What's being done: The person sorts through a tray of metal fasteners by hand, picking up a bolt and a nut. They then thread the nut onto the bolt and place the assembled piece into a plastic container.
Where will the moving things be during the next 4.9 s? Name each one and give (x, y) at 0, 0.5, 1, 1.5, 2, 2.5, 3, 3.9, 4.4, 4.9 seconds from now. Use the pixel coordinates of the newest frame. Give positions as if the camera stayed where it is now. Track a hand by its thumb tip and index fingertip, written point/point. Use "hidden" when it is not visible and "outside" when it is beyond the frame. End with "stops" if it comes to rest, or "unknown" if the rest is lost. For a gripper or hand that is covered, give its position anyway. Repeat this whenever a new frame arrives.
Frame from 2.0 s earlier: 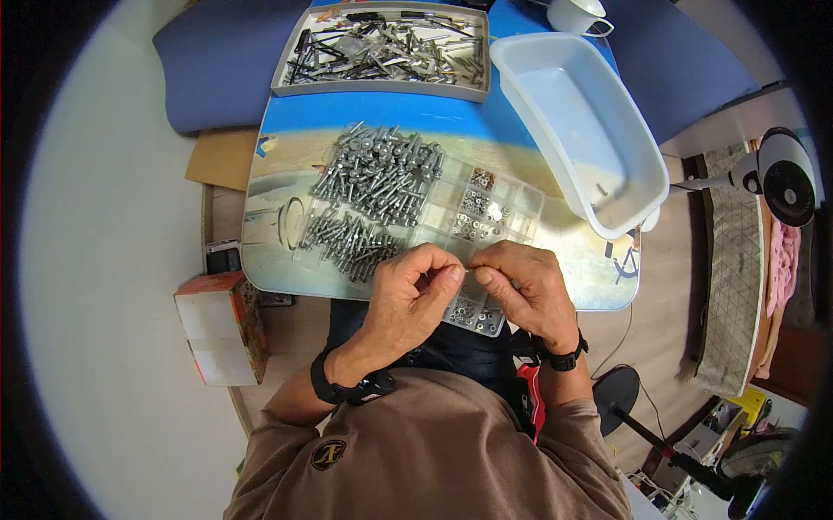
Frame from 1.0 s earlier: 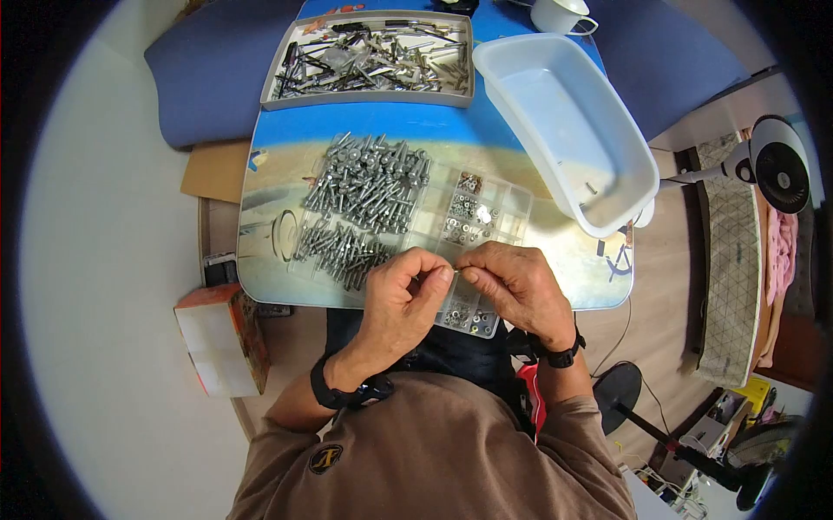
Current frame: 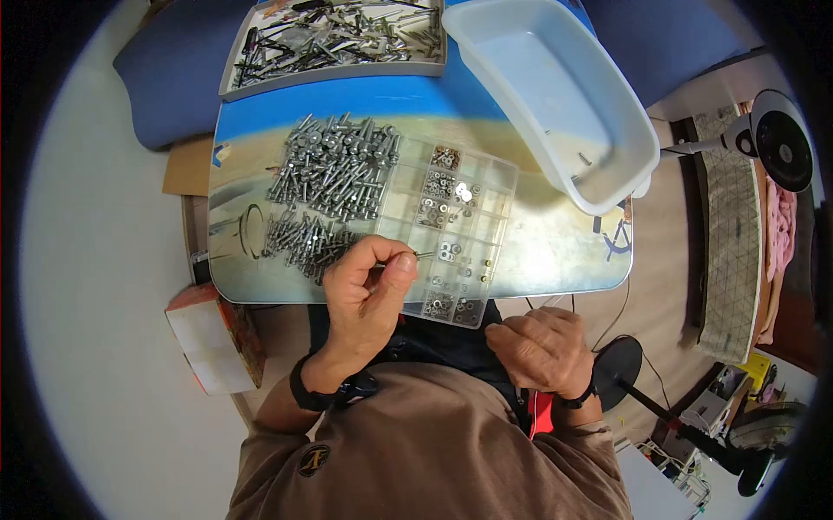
small silver bolt: (423, 255) (420, 257) (423, 262) (422, 273) (426, 281) stops
left hand: (408, 257)/(409, 262) (408, 258)/(409, 261) (406, 262)/(407, 266) (409, 274)/(406, 273) (409, 282)/(405, 275) stops
right hand: (497, 338)/(494, 330) (493, 353)/(487, 336) (500, 328)/(501, 308) (471, 346)/(476, 308) (460, 342)/(460, 283) (451, 328)/(452, 275) (443, 324)/(446, 272) (446, 297)/(447, 281) (448, 295)/(448, 269) (478, 310)/(462, 278)

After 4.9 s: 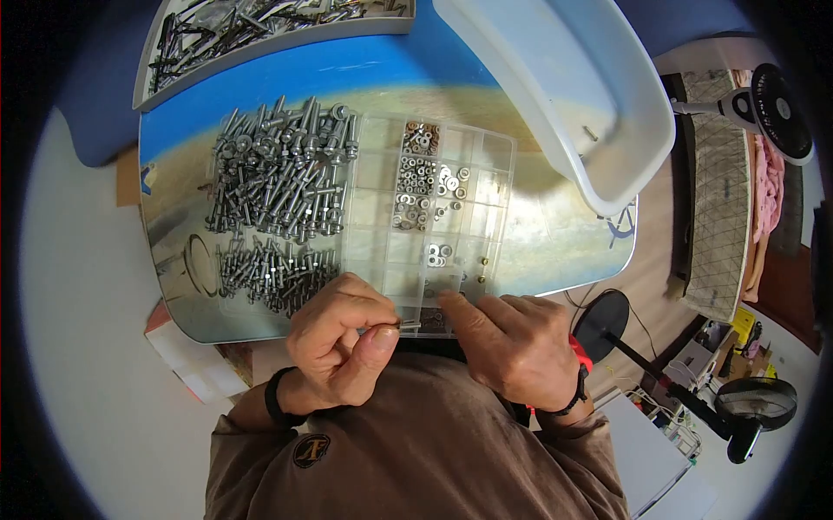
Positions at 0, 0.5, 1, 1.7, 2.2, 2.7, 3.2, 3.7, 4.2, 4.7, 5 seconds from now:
small silver bolt: (409, 325) (410, 327) (423, 327) (425, 330) (424, 330) (425, 312) (440, 319) (380, 290) (370, 261) (590, 150) (602, 145)
left hand: (391, 325)/(388, 318) (394, 328)/(389, 321) (395, 329)/(390, 325) (396, 332)/(391, 329) (396, 327)/(391, 325) (398, 319)/(395, 315) (433, 332)/(425, 327) (359, 302)/(363, 301) (349, 285)/(349, 275) (610, 186)/(610, 161) (600, 191)/(630, 157)
right hand: (473, 328)/(453, 299) (445, 305)/(437, 288) (445, 296)/(438, 290) (444, 300)/(447, 291) (478, 237)/(479, 229) (472, 274)/(472, 255) (450, 346)/(444, 320) (461, 281)/(459, 257) (467, 271)/(453, 245) (504, 350)/(494, 340) (512, 357)/(505, 346)

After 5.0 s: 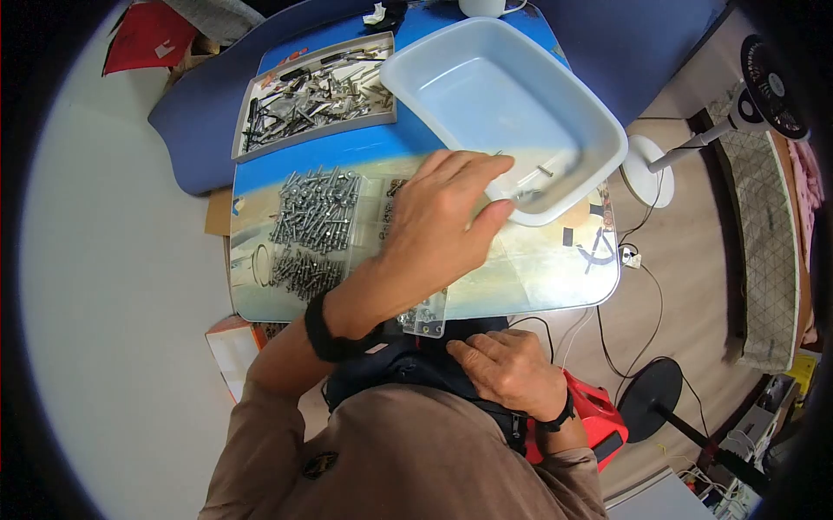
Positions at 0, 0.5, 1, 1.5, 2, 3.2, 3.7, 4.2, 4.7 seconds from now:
silver bolt with nut: hidden hidden hidden (296, 306) (369, 299) (417, 328) (405, 332) (409, 332) (403, 329)
left hand: (492, 197)/(505, 163) (295, 294)/(290, 279) (309, 291)/(305, 285) (304, 288)/(298, 282) (359, 309)/(348, 298) (407, 330)/(400, 325) (402, 338)/(398, 326) (399, 333)/(394, 330) (401, 336)/(397, 321)
right hand: (470, 366)/(456, 347) (456, 359)/(440, 345) (447, 356)/(429, 341) (441, 354)/(429, 343) (386, 322)/(388, 292) (419, 336)/(418, 326) stops

